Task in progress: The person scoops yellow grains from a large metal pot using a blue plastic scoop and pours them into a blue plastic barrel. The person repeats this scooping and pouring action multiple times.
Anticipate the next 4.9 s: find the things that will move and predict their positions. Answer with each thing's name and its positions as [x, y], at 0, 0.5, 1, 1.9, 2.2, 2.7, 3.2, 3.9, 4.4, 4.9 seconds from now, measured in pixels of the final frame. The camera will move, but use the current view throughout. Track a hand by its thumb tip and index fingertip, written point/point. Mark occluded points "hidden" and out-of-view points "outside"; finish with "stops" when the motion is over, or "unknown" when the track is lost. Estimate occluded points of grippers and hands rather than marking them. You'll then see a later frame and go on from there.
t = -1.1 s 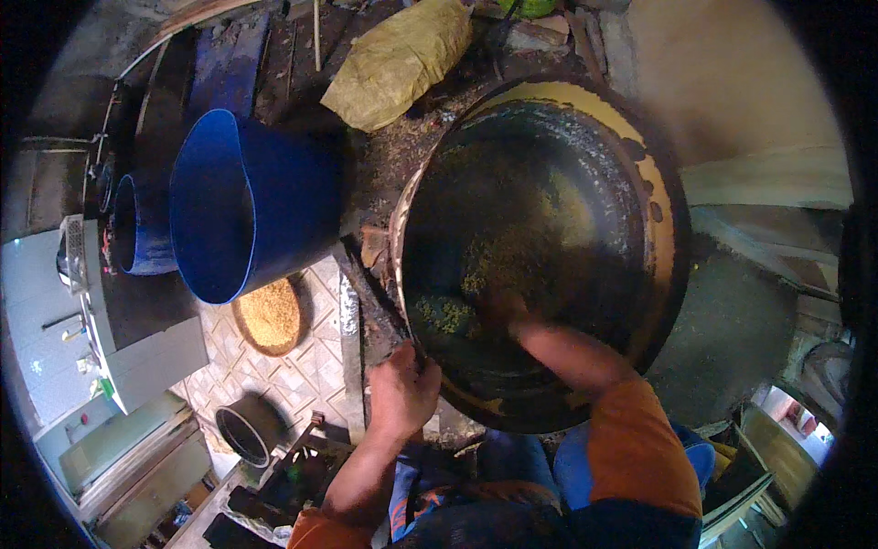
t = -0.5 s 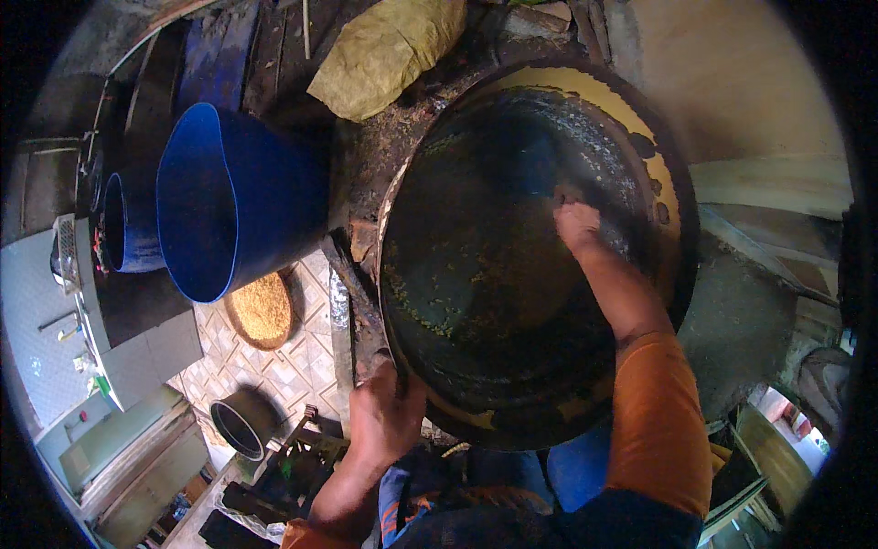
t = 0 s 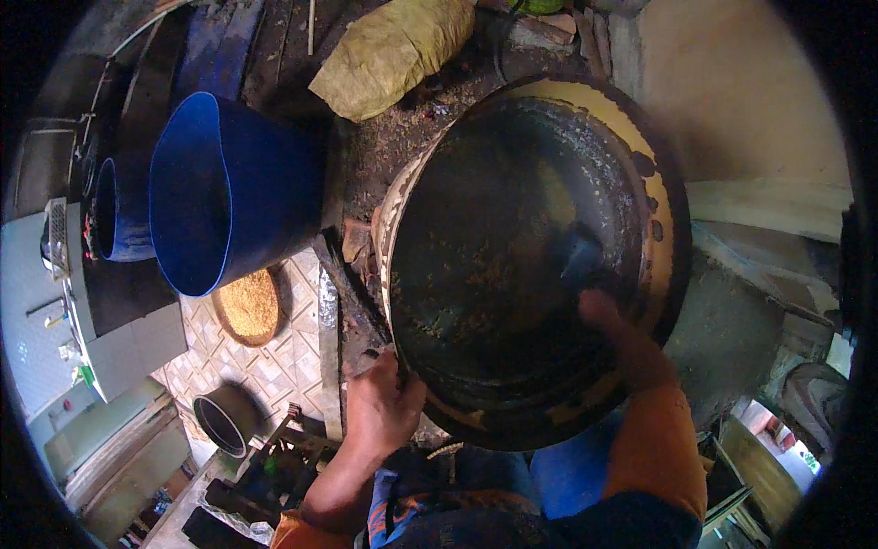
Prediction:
blue plastic scoop: [578, 257] [456, 336] [442, 321] [180, 374] [138, 337] [99, 350] [286, 339] [582, 223] [547, 188] [543, 189]
large metal pot with worn yellow rim: [530, 261] [516, 270] [498, 269] [484, 268] [484, 268] [484, 268] [484, 268] [499, 266] [520, 276] [514, 271]
left hand: [415, 378]/[404, 377] [383, 380]/[377, 373] [345, 346]/[340, 339] [324, 447]/[324, 446] [334, 469]/[338, 467] [326, 457]/[325, 446] [325, 395]/[314, 366] [348, 327]/[343, 313] [405, 377]/[391, 369] [402, 383]/[388, 380]
right hand: [582, 308]/[582, 306] [510, 365]/[509, 358] [493, 385]/[494, 377] [223, 415]/[221, 408] [174, 361]/[169, 351] [148, 374]/[126, 362] [354, 459]/[351, 412] [585, 311]/[589, 273] [578, 247]/[569, 223] [569, 235]/[568, 222]

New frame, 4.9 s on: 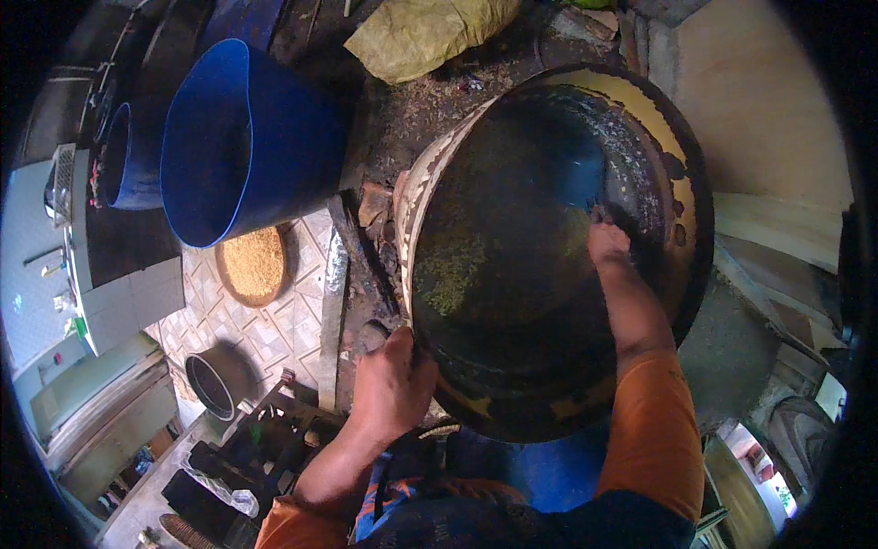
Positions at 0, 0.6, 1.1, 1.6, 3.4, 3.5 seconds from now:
blue plastic scoop: [579, 178] [559, 301] [430, 295] [392, 351] [294, 292] [425, 290]
large metal pot with worn yellow rim: [553, 254] [549, 258] [527, 259] stops
left hand: [426, 358]/[411, 354] [405, 350]/[392, 343] [361, 325]/[353, 314] [332, 367]/[328, 364] [321, 450]/[325, 446] [321, 451]/[324, 448]
right hand: [599, 228]/[599, 216] [569, 333]/[566, 326] [474, 347]/[472, 338] [462, 462]/[466, 457] [353, 413]/[357, 380] [437, 400]/[444, 370]

